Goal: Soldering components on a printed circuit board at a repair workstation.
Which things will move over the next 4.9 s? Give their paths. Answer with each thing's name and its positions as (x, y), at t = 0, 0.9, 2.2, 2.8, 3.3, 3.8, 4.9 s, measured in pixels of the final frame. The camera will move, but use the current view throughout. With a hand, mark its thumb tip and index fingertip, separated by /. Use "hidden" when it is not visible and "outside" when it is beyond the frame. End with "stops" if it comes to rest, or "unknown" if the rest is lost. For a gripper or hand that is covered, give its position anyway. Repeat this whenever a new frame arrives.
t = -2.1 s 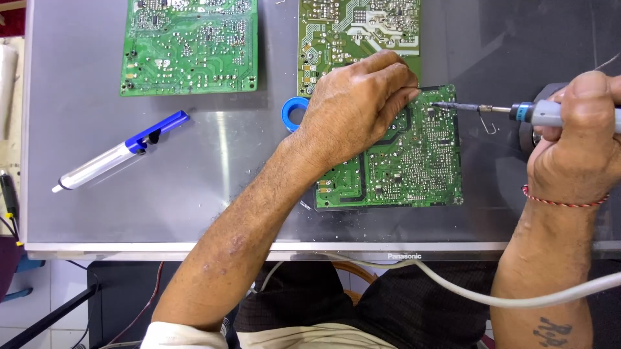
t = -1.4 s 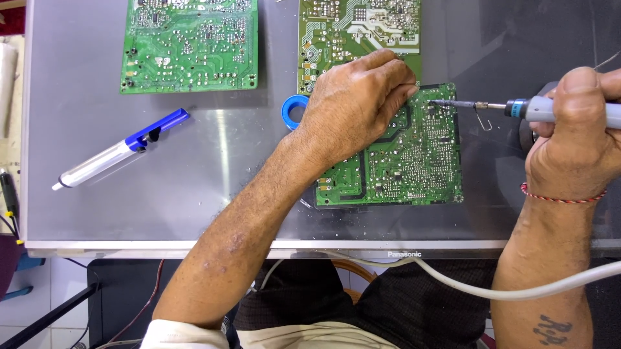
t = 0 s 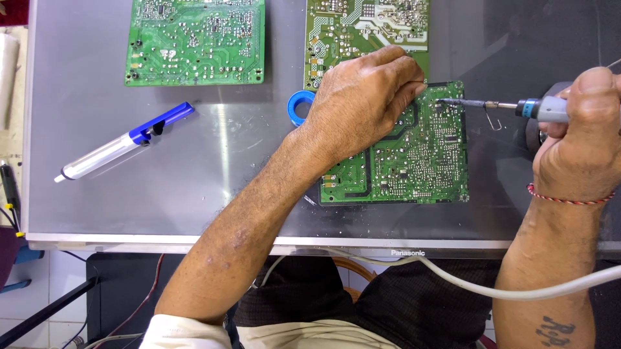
right hand: (588, 81)/(571, 116) (588, 86)/(570, 121) (586, 93)/(579, 123) (592, 90)/(578, 131) (594, 85)/(575, 127) (590, 87)/(574, 124) (587, 91)/(578, 120)

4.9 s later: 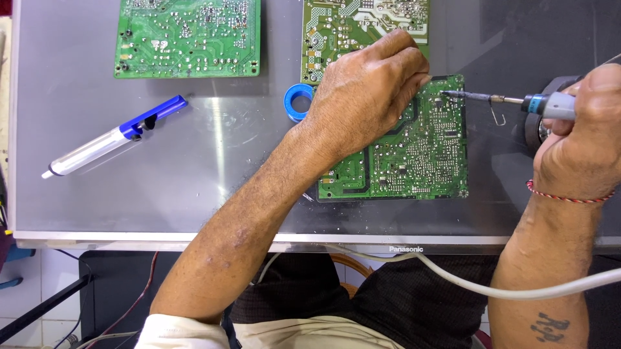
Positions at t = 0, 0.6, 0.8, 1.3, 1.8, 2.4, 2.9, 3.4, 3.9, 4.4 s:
right hand: (587, 86)/(578, 115) (596, 90)/(578, 132) (595, 83)/(579, 130) (604, 82)/(582, 127) (595, 86)/(586, 127) (595, 89)/(587, 128) (592, 94)/(580, 123) (592, 92)/(581, 131) (593, 92)/(584, 131) (592, 92)/(577, 135)

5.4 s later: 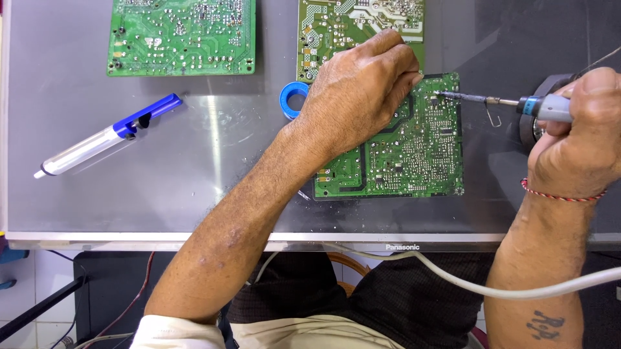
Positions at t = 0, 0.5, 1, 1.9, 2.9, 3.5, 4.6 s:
right hand: (584, 93)/(567, 134) (588, 85)/(567, 127) (593, 80)/(574, 125) (592, 78)/(575, 118) (594, 79)/(578, 126) (595, 78)/(575, 126) (599, 81)/(576, 129)

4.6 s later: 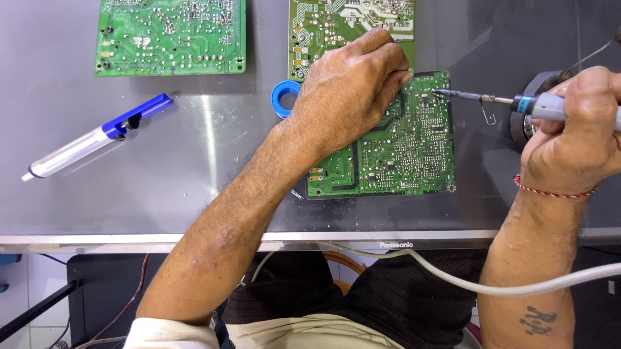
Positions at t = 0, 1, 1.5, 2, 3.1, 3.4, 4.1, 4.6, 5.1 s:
grey soldering iron with blue collar: (524, 105) (531, 106) (531, 105) (531, 104) (536, 102) (521, 96) (513, 99) stops
right hand: (586, 78)/(565, 126) (594, 85)/(572, 134) (593, 80)/(573, 127) (595, 81)/(574, 130) (592, 89)/(570, 129) (582, 81)/(561, 117) (574, 75)/(567, 100) (574, 75)/(567, 102) (574, 80)/(570, 109)

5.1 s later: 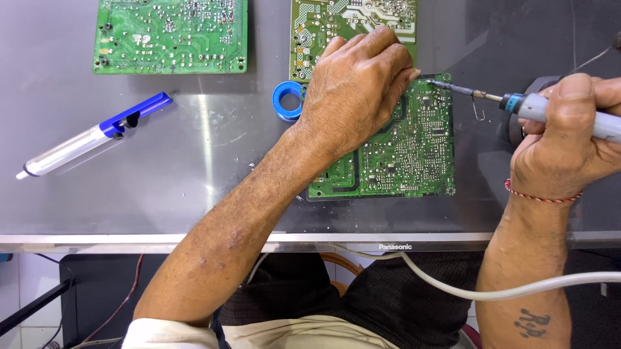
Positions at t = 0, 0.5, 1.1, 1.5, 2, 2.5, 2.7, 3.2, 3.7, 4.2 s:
left hand: (416, 69)/(404, 68) (417, 69)/(404, 66) (421, 68)/(410, 64) (422, 73)/(412, 67) (423, 73)/(412, 67) (421, 69)/(410, 66) (420, 68)/(408, 64) (409, 61)/(393, 61) (411, 69)/(396, 67) (413, 72)/(399, 67)
right hand: (573, 85)/(568, 114) (579, 84)/(556, 122) (577, 88)/(568, 116) (582, 87)/(568, 119) (581, 87)/(567, 119) (578, 86)/(569, 116) (582, 83)/(565, 116) (587, 82)/(556, 132) (571, 85)/(557, 114) (565, 85)/(556, 110)

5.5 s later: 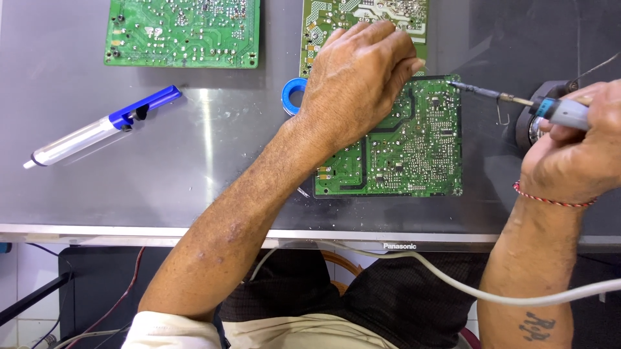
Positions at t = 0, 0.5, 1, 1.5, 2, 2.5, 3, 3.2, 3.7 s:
grey soldering iron with blue collar: (545, 108) (533, 107) stops
left hand: (419, 60)/(402, 64) (422, 64)/(405, 66) (430, 67)/(414, 62) (437, 73)/(425, 65) (439, 74)/(427, 65) (440, 76)/(431, 64) (440, 77)/(428, 66) (440, 77)/(430, 66) (437, 74)/(422, 67)
right hand: (600, 96)/(576, 133) (601, 90)/(579, 126) (589, 88)/(576, 116) (593, 90)/(578, 118) (593, 91)/(574, 122) (593, 91)/(580, 119) (593, 87)/(573, 120) (592, 92)/(579, 122) (591, 92)/(576, 125)

